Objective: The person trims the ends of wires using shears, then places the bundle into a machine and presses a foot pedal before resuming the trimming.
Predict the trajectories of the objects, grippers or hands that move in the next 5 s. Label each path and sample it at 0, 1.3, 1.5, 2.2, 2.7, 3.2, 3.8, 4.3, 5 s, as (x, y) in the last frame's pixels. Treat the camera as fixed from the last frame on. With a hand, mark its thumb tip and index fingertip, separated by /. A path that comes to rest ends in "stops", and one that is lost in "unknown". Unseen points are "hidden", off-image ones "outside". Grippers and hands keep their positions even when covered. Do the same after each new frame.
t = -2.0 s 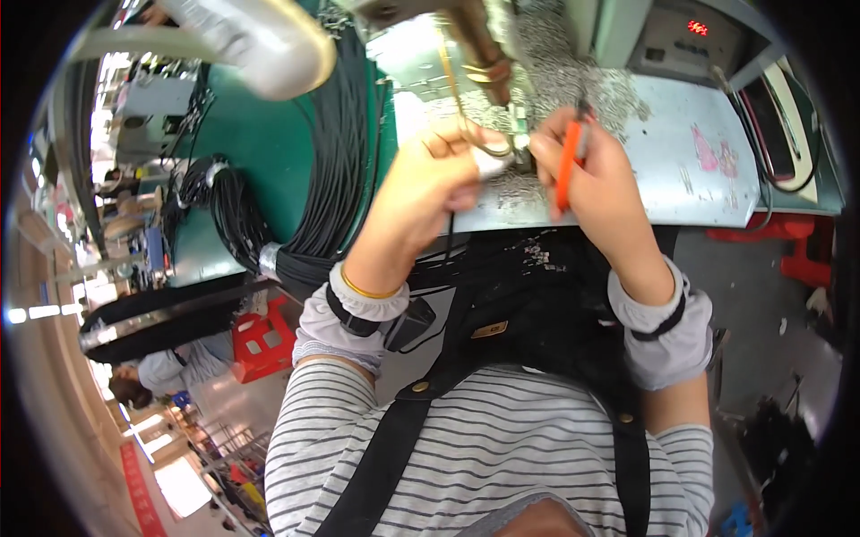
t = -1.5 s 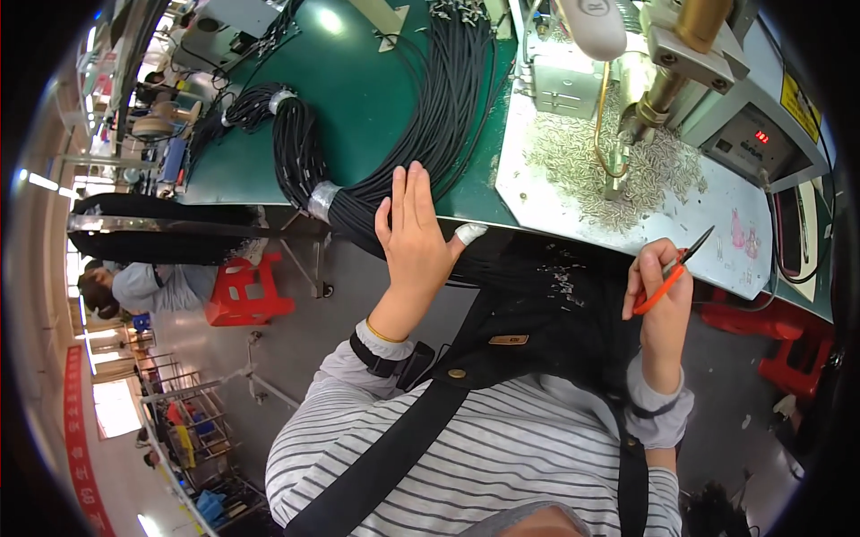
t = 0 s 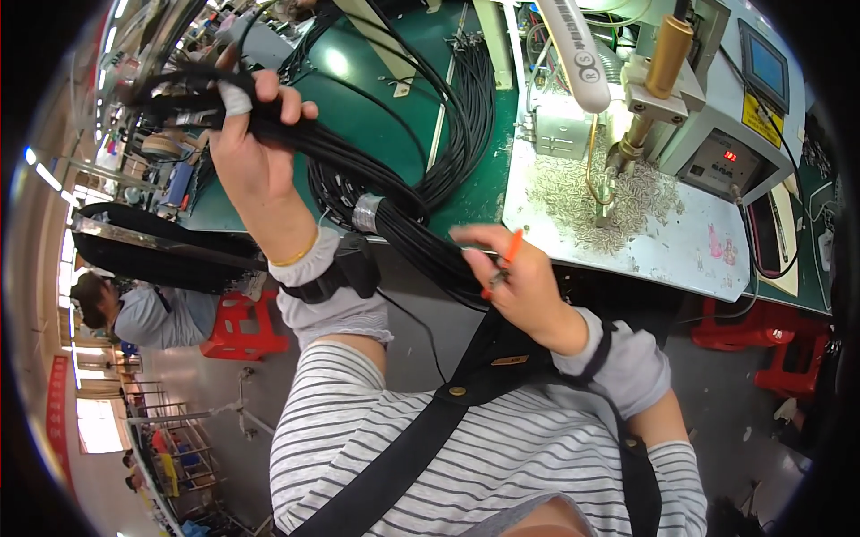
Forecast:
orange-handled shears: (501, 268) (487, 290) (500, 262) (508, 276) (568, 304) (565, 326) (556, 323) (568, 308) (557, 313)
bundle of black cables with metal connectors: (275, 128) (424, 228) (446, 203) (447, 210) (437, 272) (471, 291) (524, 266) (512, 255) (536, 251)
left hand: (237, 83)/(261, 50) (406, 194)/(425, 170) (440, 213)/(455, 177) (478, 239)/(483, 207) (335, 217)/(354, 198) (416, 258)/(438, 244) (523, 240)/(543, 222) (555, 264)/(555, 247) (576, 267)/(583, 240)
right hand: (474, 252)/(467, 239) (448, 283)/(448, 270) (462, 254)/(463, 241) (474, 272)/(472, 248) (531, 273)/(524, 268) (525, 311)/(530, 310) (525, 303)/(516, 316) (554, 286)/(548, 279) (538, 314)/(543, 313)

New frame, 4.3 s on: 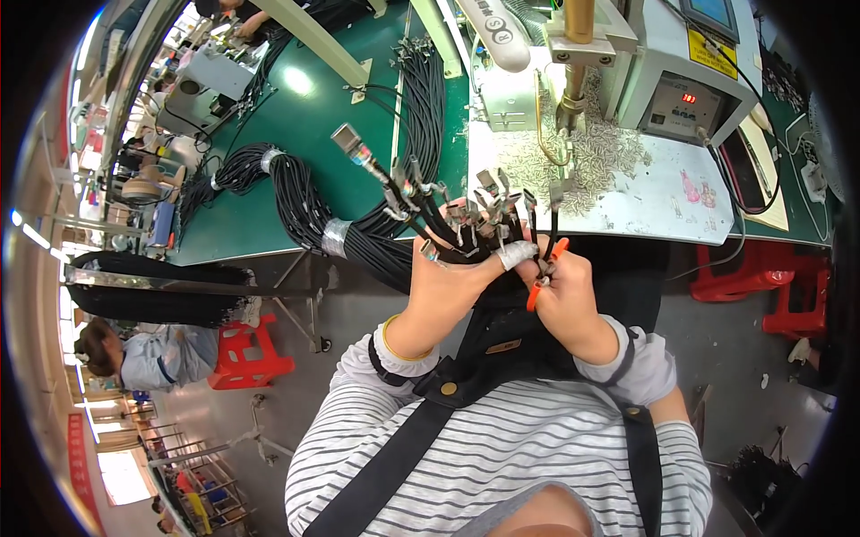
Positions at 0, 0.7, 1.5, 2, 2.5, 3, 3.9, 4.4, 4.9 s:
orange-handled shears: (544, 278) (536, 286) (644, 293) (647, 271) (554, 283) (572, 305) (596, 303) (562, 299) (613, 289)
bundle of black cables with metal connectors: (477, 235) (501, 227) (561, 253) (533, 229) (528, 228) (543, 250) (539, 239) (515, 276) (536, 250)
left hand: (518, 234)/(516, 218) (539, 233)/(544, 206) (569, 273)/(577, 242) (554, 227)/(564, 226) (547, 219)/(559, 221) (562, 294)/(576, 257) (564, 261)/(568, 255) (573, 259)/(572, 241) (561, 260)/(563, 241)
right hand: (525, 258)/(519, 253) (517, 290)/(522, 288) (570, 308)/(559, 231) (600, 246)/(601, 224) (547, 259)/(550, 252) (556, 269)/(566, 261) (586, 276)/(586, 240) (550, 288)/(547, 216) (556, 278)/(555, 222)

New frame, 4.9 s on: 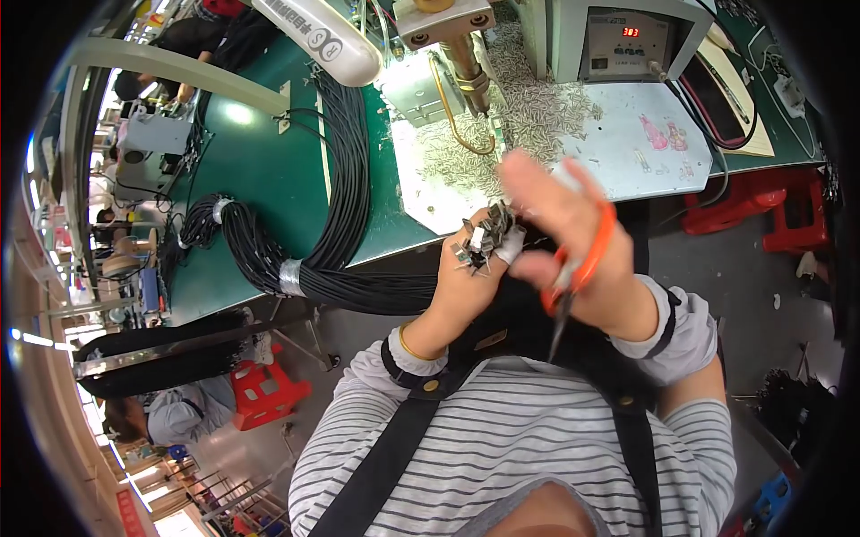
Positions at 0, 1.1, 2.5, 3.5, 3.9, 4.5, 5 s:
orange-handled shears: (571, 282) (541, 268) (572, 248) (544, 138) (525, 129) (539, 140) (557, 195)
bundle of black cables with metal connectors: (486, 244) (469, 229) (453, 229) (452, 175) (445, 166) (447, 176) (476, 231)
left hand: (517, 249)/(515, 227) (503, 238)/(501, 225) (502, 243)/(498, 224) (473, 147)/(475, 145) (473, 142)/(473, 146) (472, 147)/(475, 149) (520, 228)/(518, 203)
right hand: (504, 281)/(486, 223) (524, 238)/(524, 232) (531, 238)/(536, 234) (522, 141)/(524, 155) (506, 138)/(505, 147) (514, 144)/(511, 151) (512, 203)/(513, 195)

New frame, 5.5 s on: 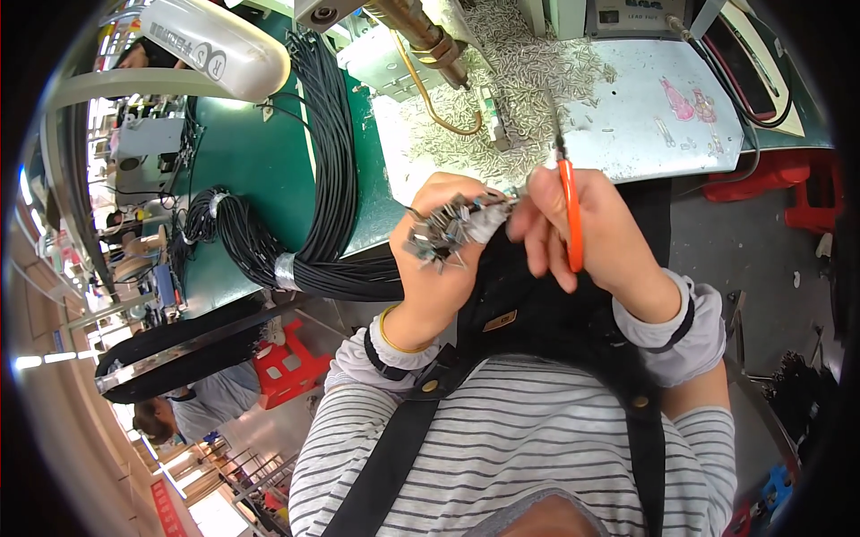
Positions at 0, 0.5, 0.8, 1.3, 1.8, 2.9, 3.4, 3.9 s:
orange-handled shears: (566, 181) (542, 254) (555, 262) (570, 218) (531, 235) (527, 95) (574, 136) (547, 171)
bundle of black cables with metal connectors: (450, 231) (447, 214) (443, 217) (452, 232) (424, 211) (430, 148) (421, 189) (436, 226)
left hand: (493, 213)/(478, 189) (487, 221)/(486, 197) (489, 225)/(486, 200) (498, 223)/(489, 201) (486, 209)/(479, 191) (465, 118)/(464, 110) (472, 175)/(473, 160) (490, 211)/(482, 192)
right hand: (526, 181)/(529, 216) (506, 218)/(522, 200) (530, 215)/(531, 201) (525, 200)/(525, 197) (516, 240)/(544, 248) (499, 104)/(498, 112) (536, 139)/(543, 139) (512, 188)/(517, 198)

